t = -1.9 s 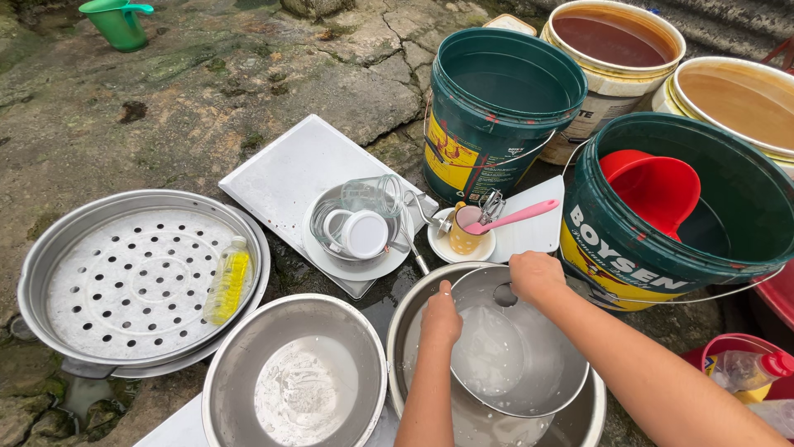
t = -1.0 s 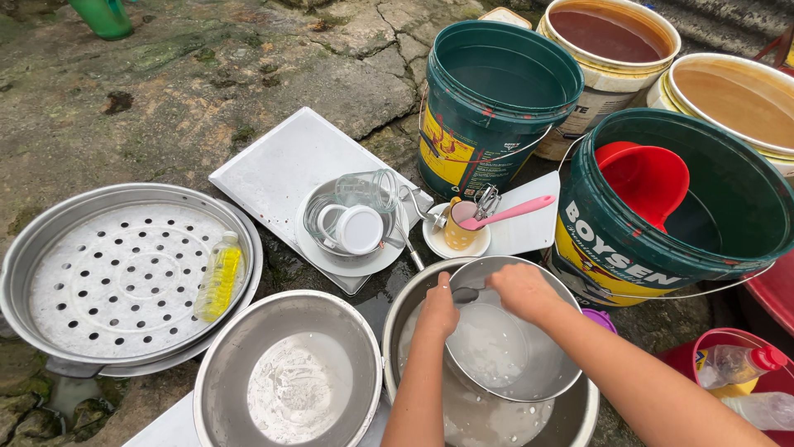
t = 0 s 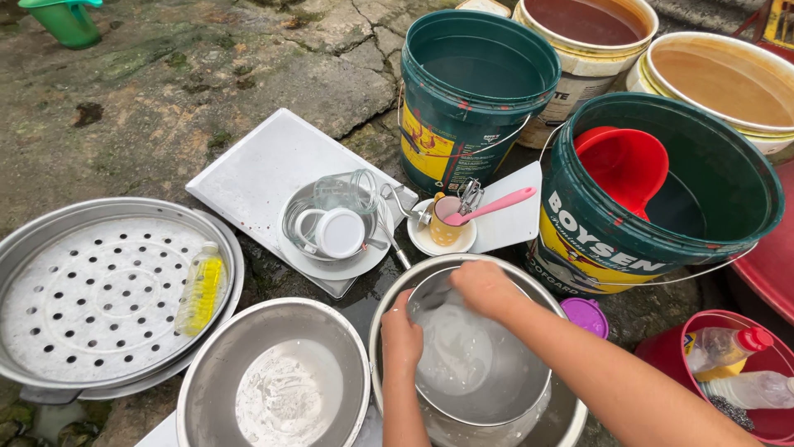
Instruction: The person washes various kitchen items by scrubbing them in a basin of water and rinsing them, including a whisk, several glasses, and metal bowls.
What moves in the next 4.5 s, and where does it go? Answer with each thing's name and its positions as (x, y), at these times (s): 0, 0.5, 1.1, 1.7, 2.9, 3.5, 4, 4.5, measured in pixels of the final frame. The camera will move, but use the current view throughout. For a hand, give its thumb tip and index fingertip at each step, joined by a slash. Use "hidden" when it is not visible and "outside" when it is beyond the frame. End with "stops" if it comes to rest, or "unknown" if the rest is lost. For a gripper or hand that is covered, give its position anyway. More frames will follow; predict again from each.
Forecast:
deep steel mixing bowl: (478, 346) (484, 346) (482, 345) (484, 348) (486, 342) (492, 355) stops
metal spoon: (439, 296) (453, 298) (455, 293) (442, 307) (452, 299) (445, 324) (480, 299) (492, 366)
left hand: (407, 329)/(411, 295) (412, 325)/(419, 294) (408, 327)/(417, 290) (417, 316)/(426, 287) (416, 317)/(420, 293) (429, 305)/(438, 288) (430, 318)/(440, 286) (469, 314)/(453, 298)
right hand: (473, 295)/(468, 291) (485, 307)/(482, 301) (476, 288)/(472, 289) (466, 299)/(462, 298) (471, 296)/(462, 295) (473, 306)/(468, 302) (494, 295)/(492, 283) (503, 375)/(495, 369)

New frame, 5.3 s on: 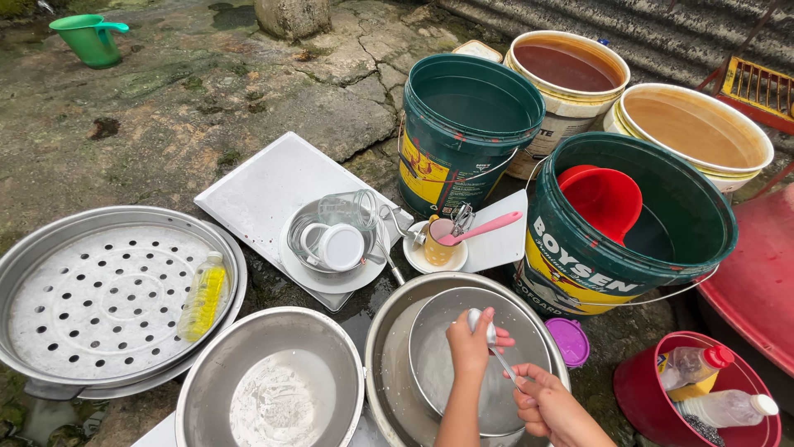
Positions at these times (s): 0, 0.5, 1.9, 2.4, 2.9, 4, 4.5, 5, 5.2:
deep steel mixing bowl: (478, 360) (478, 360) (521, 369) (549, 381) (513, 374) (509, 365) stops
metal spoon: (500, 358) (499, 285) hidden hidden hidden hidden hidden hidden hidden
left hand: (490, 306)/(492, 318) (449, 326)/(445, 326) (485, 365)/(492, 324) (501, 354)/(519, 314) (499, 324)/(516, 294) (484, 308)/(480, 296) (471, 315)/(485, 291) stops
right hand: (518, 381)/(511, 378) (522, 324)/(518, 308) (495, 364)/(489, 359) (466, 372)/(450, 380) (537, 378)/(516, 341) (459, 323)/(443, 327) (496, 339)/(472, 315) (495, 352)/(479, 332) (502, 340)/(491, 320)

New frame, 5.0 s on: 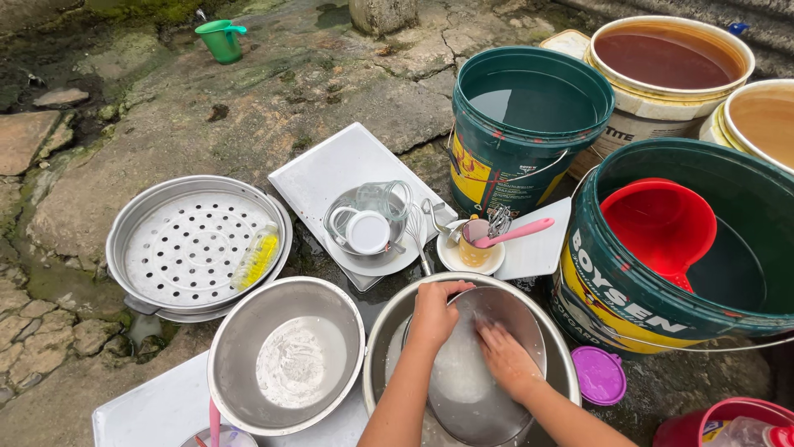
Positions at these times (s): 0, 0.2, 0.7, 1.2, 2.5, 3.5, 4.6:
deep steel mixing bowl: (479, 363) (478, 364) (482, 366) (488, 355) (482, 367) (490, 382) (464, 370)
left hand: (452, 304)/(469, 284) (452, 305)/(471, 282) (457, 307)/(479, 284) (450, 303)/(468, 279) (447, 310)/(462, 288) (456, 334)/(487, 306) (461, 293)/(463, 291)
right hand: (494, 357)/(482, 333) (500, 346)/(493, 323) (499, 361)/(492, 343) (454, 313)/(459, 296) (461, 410)/(451, 399) (444, 423)/(432, 410) (492, 336)/(494, 344)

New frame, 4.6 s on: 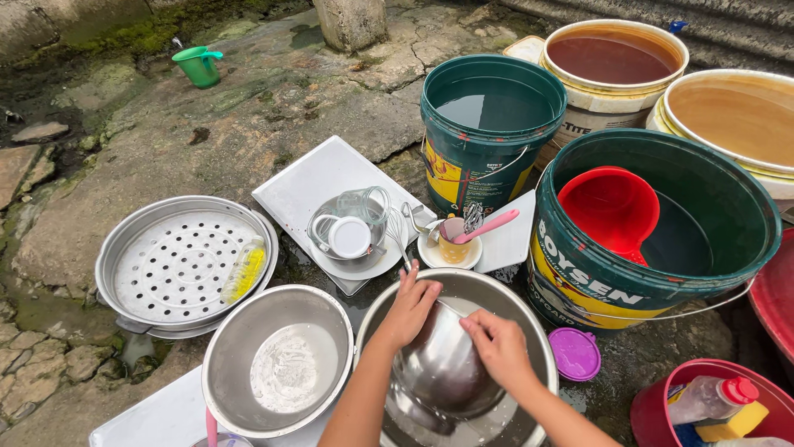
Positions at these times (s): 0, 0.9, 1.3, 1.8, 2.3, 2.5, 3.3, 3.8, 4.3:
deep steel mixing bowl: (444, 360) (406, 321) (378, 323) (383, 327) (371, 324) (393, 342) (398, 330) (406, 338) (411, 343)
left hand: (436, 288)/(439, 286) (367, 273)/(372, 286) (374, 278)/(375, 289) (354, 285)/(354, 293) (355, 280)/(352, 295) (375, 279)/(364, 302) (375, 280)/(362, 303) (380, 287)/(367, 312) (397, 285)/(382, 313)
right hand: (467, 325)/(470, 332) (492, 342)/(476, 341) (387, 313)/(381, 280) (473, 328)/(472, 321) (379, 310)/(369, 296) (400, 273)/(403, 248) (468, 301)/(455, 298) (444, 277)/(436, 268) (434, 279)/(435, 261)

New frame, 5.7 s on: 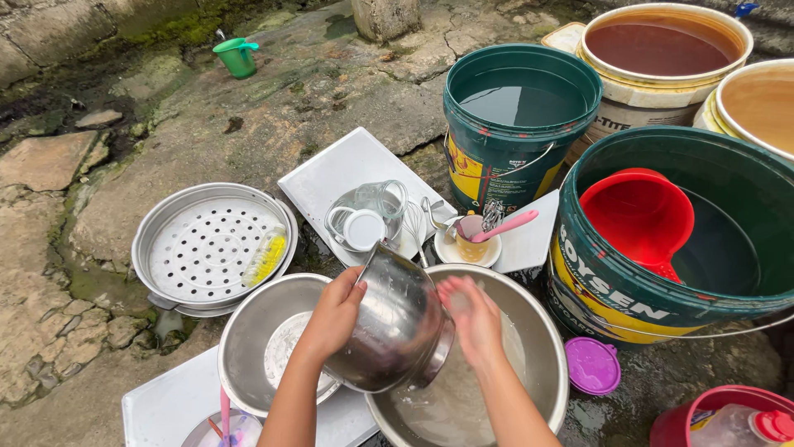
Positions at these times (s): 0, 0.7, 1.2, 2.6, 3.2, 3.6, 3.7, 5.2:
deep steel mixing bowl: (390, 323) (413, 321) (409, 339) (424, 284) (403, 300) (373, 303) (370, 301) (398, 318)
left hand: (364, 282)/(372, 271) (378, 279)/(393, 269) (385, 278)/(399, 278) (327, 248)/(341, 276) (338, 293)/(364, 308) (299, 290)/(328, 290) (297, 281)/(329, 285) (339, 266)/(363, 286)
right hand: (472, 284)/(455, 285) (397, 284)/(395, 267) (421, 266)/(415, 253) (460, 310)/(425, 310) (447, 299)/(466, 264) (495, 353)/(502, 342) (505, 358)/(506, 358) (471, 286)/(460, 275)

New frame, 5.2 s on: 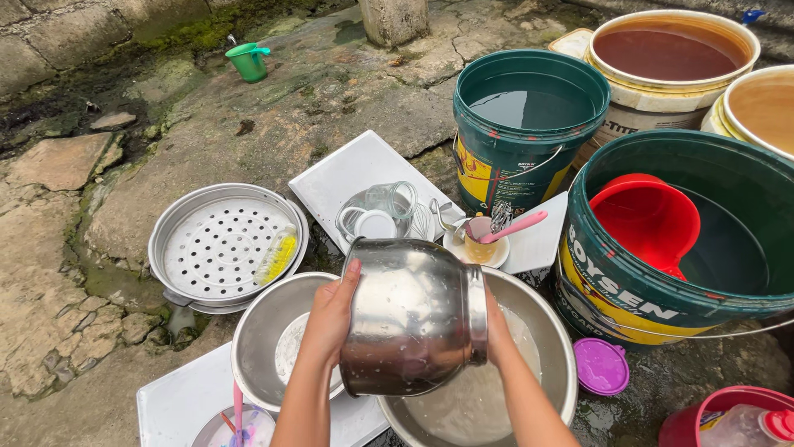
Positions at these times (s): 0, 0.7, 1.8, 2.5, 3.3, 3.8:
deep steel mixing bowl: (409, 318) (310, 147) (331, 154) stops
wide shallow steel bowl: (293, 343) (293, 343) (293, 343) (303, 344) (313, 301) (436, 324)
left hand: (355, 264)/(376, 285) (343, 190)/(347, 171) (328, 186)/(337, 176) (237, 351)/(227, 317) (265, 256)/(264, 250) (412, 274)/(412, 268)
right hand: (481, 288)/(469, 277) (446, 400)/(450, 355) (458, 365)/(458, 352) (430, 311)/(429, 297) (479, 359)/(497, 351) (410, 381)/(401, 367)

